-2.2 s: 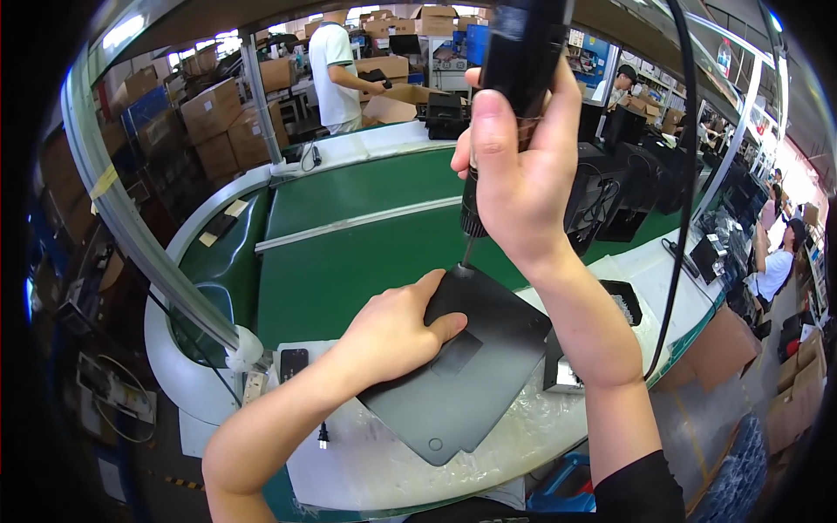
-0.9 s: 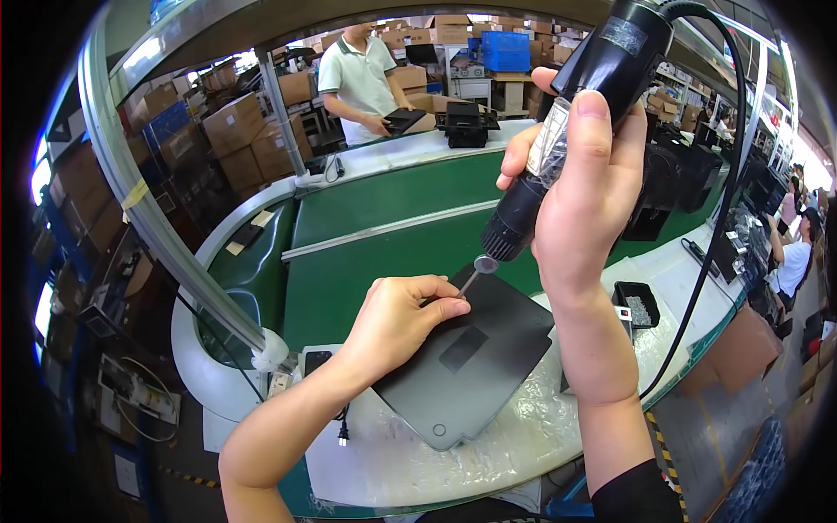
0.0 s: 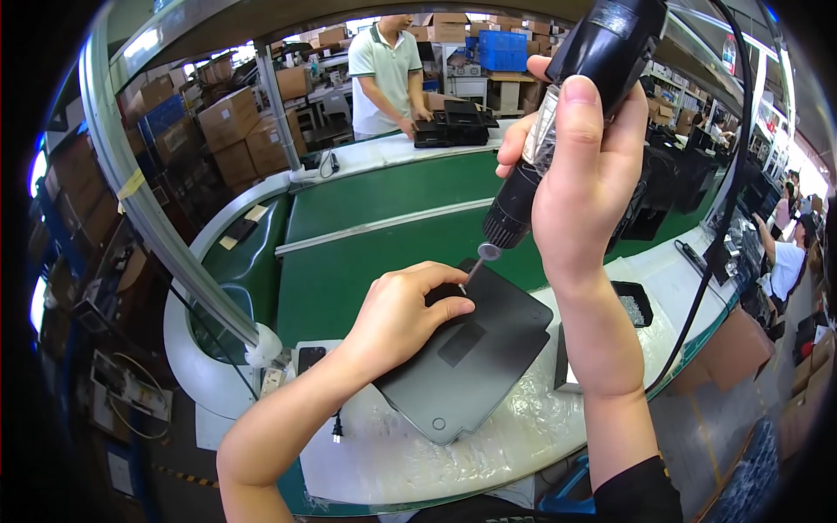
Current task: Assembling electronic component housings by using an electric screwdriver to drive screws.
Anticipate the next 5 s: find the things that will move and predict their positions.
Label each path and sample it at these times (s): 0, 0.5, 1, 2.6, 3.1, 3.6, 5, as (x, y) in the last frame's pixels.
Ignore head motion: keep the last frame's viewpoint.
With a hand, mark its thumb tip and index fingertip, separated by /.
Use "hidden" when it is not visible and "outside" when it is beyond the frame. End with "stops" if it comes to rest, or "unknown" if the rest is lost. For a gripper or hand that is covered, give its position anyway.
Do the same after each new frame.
black corded electric screwdriver: (573, 115) (570, 115) (521, 95) (700, 212) (654, 355) (685, 380) (470, 326)
black vented plastic housing: (464, 356) (464, 356) (465, 354) (457, 353) (419, 350) (469, 412) (452, 428)
left hand: (463, 303)/(459, 282) (461, 304)/(452, 298) (472, 313)/(449, 282) (368, 306)/(398, 308) (336, 382)/(347, 363) (478, 367)/(465, 368) (457, 413)/(431, 391)
right hand: (587, 82)/(570, 65) (582, 91)/(569, 65) (509, 79)/(540, 37) (711, 202)/(709, 174) (646, 352)/(685, 343) (697, 375)/(706, 341) (452, 359)/(477, 275)

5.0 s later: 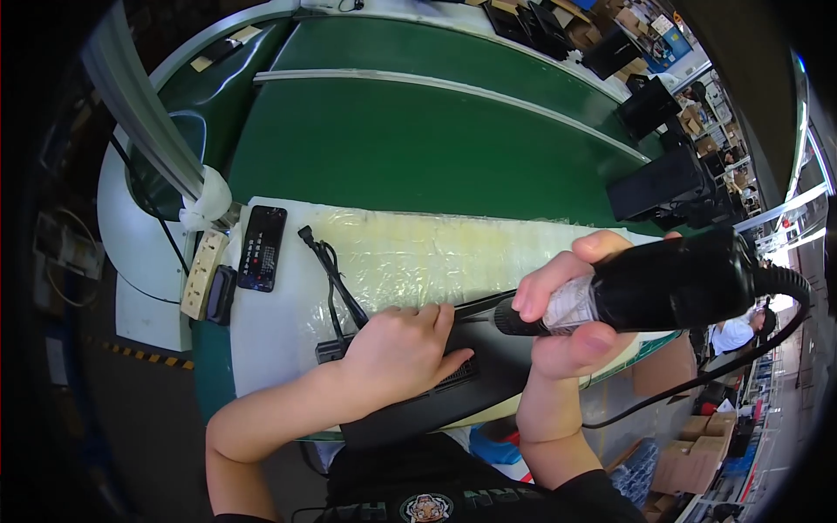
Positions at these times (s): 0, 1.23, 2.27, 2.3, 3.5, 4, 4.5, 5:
black corded electric screwdriver: (621, 294) (665, 389) (449, 401) (432, 404) (649, 353) (685, 404) (442, 425) (349, 400)
black vented plastic housing: (451, 370) (464, 357) (417, 380) (417, 379) (455, 342) (453, 362) (419, 386) (401, 387)
left hand: (466, 356)/(438, 316) (346, 367)/(331, 325) (370, 366)/(353, 334) (371, 366)/(354, 334) (326, 360)/(316, 322) (352, 363)/(340, 329) (363, 362)/(351, 329) (368, 362)/(353, 331)
right hand: (611, 348)/(624, 217) (668, 400)/(675, 355) (562, 456)/(413, 324) (503, 470)/(405, 309) (650, 350)/(675, 355) (721, 429)/(720, 344) outside/(461, 246) (308, 482)/(358, 256)

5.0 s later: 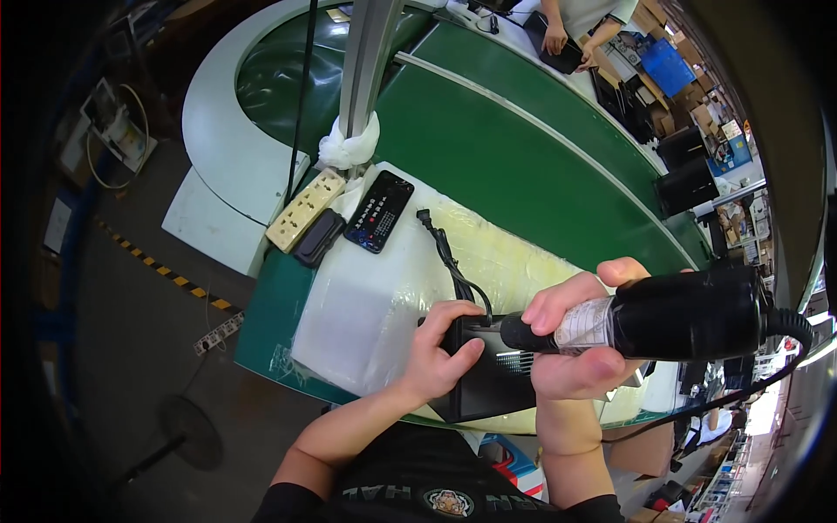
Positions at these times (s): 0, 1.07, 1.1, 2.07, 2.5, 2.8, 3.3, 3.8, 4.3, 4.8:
black corded electric screwdriver: (634, 320) (685, 423) (685, 423) (617, 410) (611, 407) (600, 403) (589, 406) (583, 403) (575, 401) (575, 401)
black vented plastic housing: (504, 370) (534, 355) (537, 356) (482, 321) (537, 224) (543, 243) (576, 262) (617, 188) (624, 186) (643, 207)
left hand: (479, 343)/(475, 312) (417, 416)/(441, 346) (418, 419)/(445, 346) (420, 281)/(432, 279) (497, 236)/(511, 229) (503, 295)/(507, 278) (556, 315)/(555, 295) (642, 193)/(626, 210) (658, 194)/(651, 206) (499, 317)/(506, 312)
right hand: (607, 378)/(624, 248) (709, 437)/(720, 415) (707, 435)/(717, 413) (625, 417)/(630, 391) (612, 413)/(603, 391) (601, 402)/(599, 381) (590, 406)/(586, 382) (580, 409)/(562, 386) (577, 408)/(572, 383) (577, 407)/(571, 381)

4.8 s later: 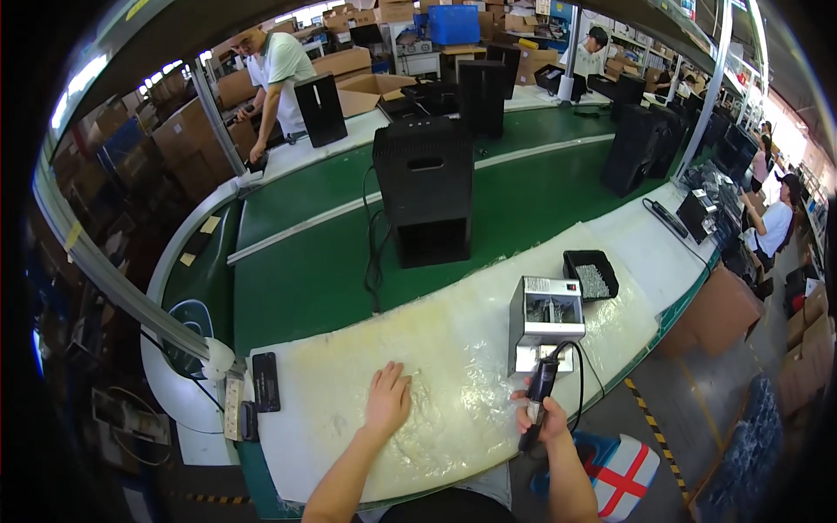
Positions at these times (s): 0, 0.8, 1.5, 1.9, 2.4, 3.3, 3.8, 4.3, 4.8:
black corded electric screwdriver: (538, 399) (494, 374) stops
left hand: (408, 385)/(411, 377) (401, 382)/(405, 378) (384, 379)/(390, 377) (344, 345)/(347, 338) (350, 339)/(356, 333) (355, 332)/(360, 326) (369, 360)/(377, 351) (353, 361)/(364, 349) (354, 364)/(366, 348)
right hand: (551, 400)/(528, 380) (424, 402)/(428, 383) (380, 311)/(379, 308) (374, 320)/(373, 316) (368, 333)/(368, 329) (368, 335)/(368, 332) (511, 482)/(515, 475) (527, 412)/(534, 411) (563, 409)/(577, 405)

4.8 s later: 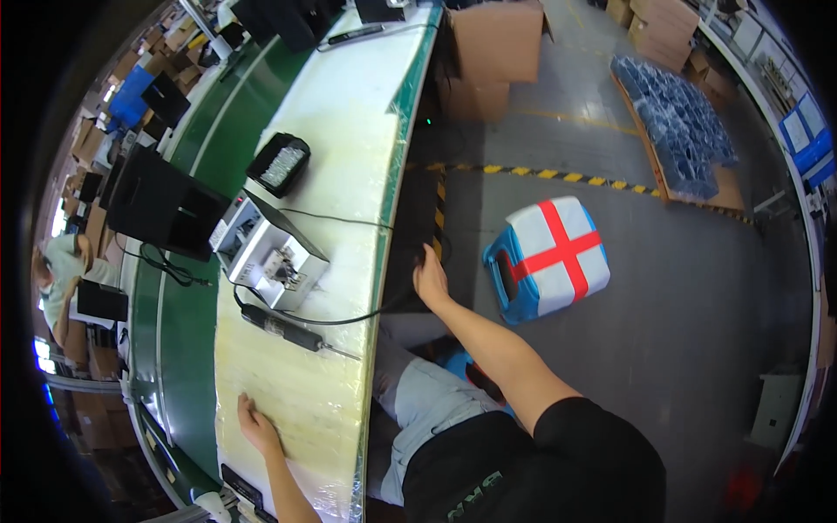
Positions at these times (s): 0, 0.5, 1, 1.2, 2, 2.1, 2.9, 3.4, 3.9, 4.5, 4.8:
black corded electric screwdriver: (281, 328) (281, 328) (281, 328) (281, 328) (281, 328) (281, 328) (281, 328) (281, 328) (281, 328) (289, 332) (315, 284)
black vented plastic housing: (102, 301) (102, 301) (102, 301) (102, 301) (153, 335) (165, 318) (157, 402) (191, 479) (246, 467) (270, 477) (275, 470)
left hand: (252, 414)/(244, 396) (261, 407)/(259, 398) (271, 403)/(267, 394) (294, 434)/(285, 423) (102, 336)/(104, 339) (110, 336)/(110, 336) (112, 431)/(133, 434) outside (222, 508)/(232, 503) (225, 486)/(230, 481) (254, 438)/(231, 406)
right hand: (421, 263)/(431, 246) (482, 345)/(485, 344) (378, 379)/(369, 369) (323, 423)/(312, 417) (334, 405)/(331, 398) (335, 402)/(329, 395) (306, 414)/(301, 406) (157, 348)/(154, 353) (266, 350)/(260, 349) (298, 335)/(285, 306) (300, 259)/(298, 218)

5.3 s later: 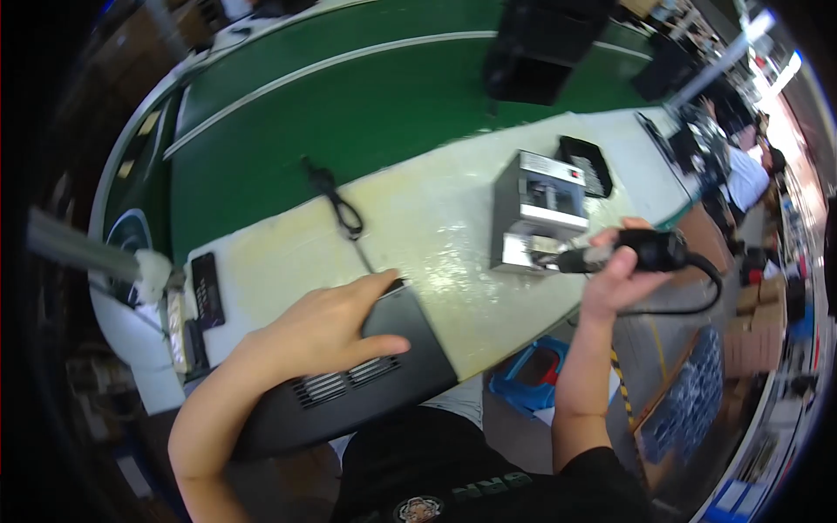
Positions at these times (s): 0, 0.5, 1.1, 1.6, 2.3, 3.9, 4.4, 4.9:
black corded electric screwdriver: (615, 255) (645, 312) (569, 288) (676, 281) (658, 285) (281, 406) (436, 343) (661, 275)
black vented plastic housing: (347, 373) (329, 380) (330, 380) (335, 372) (336, 370) (339, 391) (337, 386) (322, 374)
left hand: (399, 343)/(389, 272) (412, 338)/(405, 278) (415, 341)/(407, 283) (408, 341)/(399, 274) (314, 371)/(299, 329) (325, 384)/(310, 336) (280, 369)/(276, 343) (148, 366)/(170, 390)
right hand: (623, 247)/(663, 232) (741, 371)/(720, 170) (659, 190)/(451, 212) (711, 283)/(744, 239) (689, 282)/(709, 250) (146, 498)/(97, 277) unknown

